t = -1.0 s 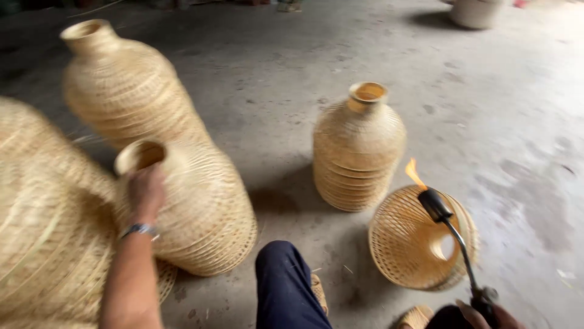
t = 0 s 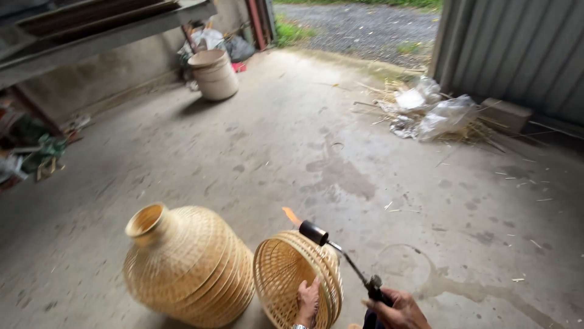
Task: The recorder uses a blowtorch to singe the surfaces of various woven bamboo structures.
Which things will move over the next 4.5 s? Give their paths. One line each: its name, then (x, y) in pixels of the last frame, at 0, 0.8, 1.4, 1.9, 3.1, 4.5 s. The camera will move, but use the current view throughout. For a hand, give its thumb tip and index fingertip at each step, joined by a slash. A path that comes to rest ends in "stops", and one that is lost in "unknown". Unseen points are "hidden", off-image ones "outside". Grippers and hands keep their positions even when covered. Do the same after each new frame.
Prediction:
blowtorch: (345, 258) (341, 272) (338, 269) (336, 272) (334, 266) (295, 296)
woven bamboo lampshade: (290, 281) (290, 278) (291, 277) (293, 281) (294, 282) (174, 316)
left hand: (317, 276)/(316, 279) (323, 279)/(318, 289) (322, 285)/(319, 289) (317, 274)/(309, 281) (317, 286)/(311, 292) outside
right hand: (368, 301)/(370, 303) (385, 310)/(371, 307) (365, 315)/(365, 302) (372, 310)/(368, 310) (355, 314)/(360, 311) outside

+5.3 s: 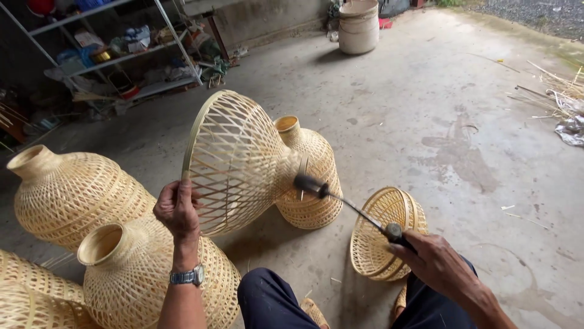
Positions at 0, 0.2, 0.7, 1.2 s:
blowtorch: (354, 210) (357, 188) (365, 174) (367, 174)
woven bamboo lampshade: (239, 164) (238, 164) (237, 169) (217, 161)
left hand: (184, 180)/(190, 183) (177, 180)/(181, 183) (156, 185)/(161, 187) (130, 192)/(144, 194)
right hand: (392, 247)/(405, 250) (396, 231)/(399, 232) (399, 207)/(411, 213) (404, 210)/(416, 217)

